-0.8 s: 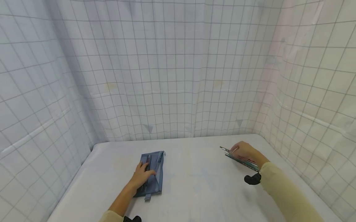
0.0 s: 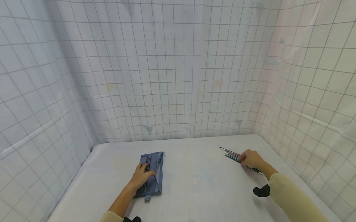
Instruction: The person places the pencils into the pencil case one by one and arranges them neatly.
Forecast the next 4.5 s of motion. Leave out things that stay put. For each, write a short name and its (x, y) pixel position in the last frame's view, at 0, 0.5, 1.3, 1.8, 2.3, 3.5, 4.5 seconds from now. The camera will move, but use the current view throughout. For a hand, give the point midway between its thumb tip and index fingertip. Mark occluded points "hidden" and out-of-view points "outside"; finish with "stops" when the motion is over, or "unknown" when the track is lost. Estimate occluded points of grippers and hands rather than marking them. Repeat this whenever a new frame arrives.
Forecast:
dark pencil with white tip: (244, 164) (242, 165) (235, 159) (227, 157) (217, 157) (187, 163) (163, 172)
right hand: (235, 162) (234, 164) (226, 157) (220, 153) (211, 153) (181, 158) (155, 166)

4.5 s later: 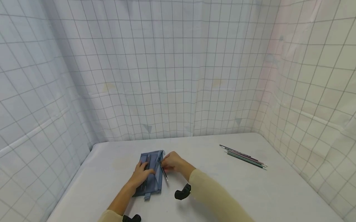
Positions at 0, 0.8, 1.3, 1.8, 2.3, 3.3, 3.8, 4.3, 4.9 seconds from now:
right hand: (155, 165) (151, 160) (158, 157) (172, 151) (186, 149) (217, 150) (234, 154) (240, 160) (239, 161)

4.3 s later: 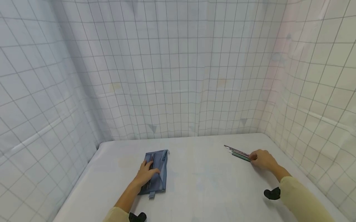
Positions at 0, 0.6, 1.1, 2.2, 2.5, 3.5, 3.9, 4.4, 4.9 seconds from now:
dark striped pencil: (249, 161) (249, 161) (250, 162) (239, 154) (236, 155) (214, 157) (204, 158) (192, 162) (178, 168)
right hand: (245, 161) (244, 162) (243, 162) (232, 152) (229, 151) (208, 154) (198, 154) (185, 159) (171, 164)

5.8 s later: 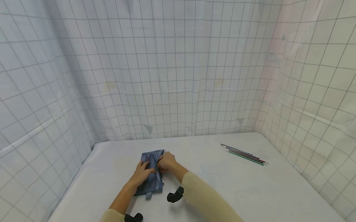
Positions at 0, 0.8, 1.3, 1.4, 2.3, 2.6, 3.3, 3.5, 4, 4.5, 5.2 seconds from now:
right hand: (152, 164) (149, 162) (153, 161) (154, 159) (168, 153) (172, 152) (185, 149) (190, 149) (202, 149) (215, 148) (232, 152)

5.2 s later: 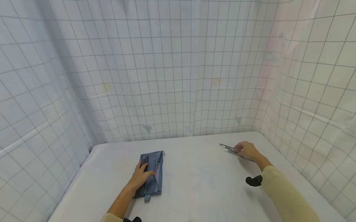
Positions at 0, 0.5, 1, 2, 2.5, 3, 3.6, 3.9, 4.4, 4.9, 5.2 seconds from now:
teal green pencil: (243, 158) (241, 157) (241, 156) (229, 153) (222, 152) (214, 153) (209, 156) (206, 157) (200, 160) (193, 159) (189, 161)
right hand: (231, 152) (234, 155) (232, 155) (220, 146) (214, 145) (207, 146) (201, 149) (198, 149) (193, 151) (186, 152) (182, 153)

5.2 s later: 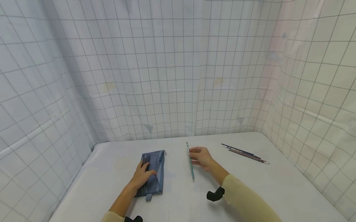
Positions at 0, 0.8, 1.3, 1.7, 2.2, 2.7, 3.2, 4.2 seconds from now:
teal green pencil: (190, 160) (180, 162) (173, 165) (169, 170) (166, 171) (162, 172) (158, 173) hidden
right hand: (183, 153) (173, 154) (166, 157) (160, 162) (159, 162) (157, 163) (153, 164) (153, 160)

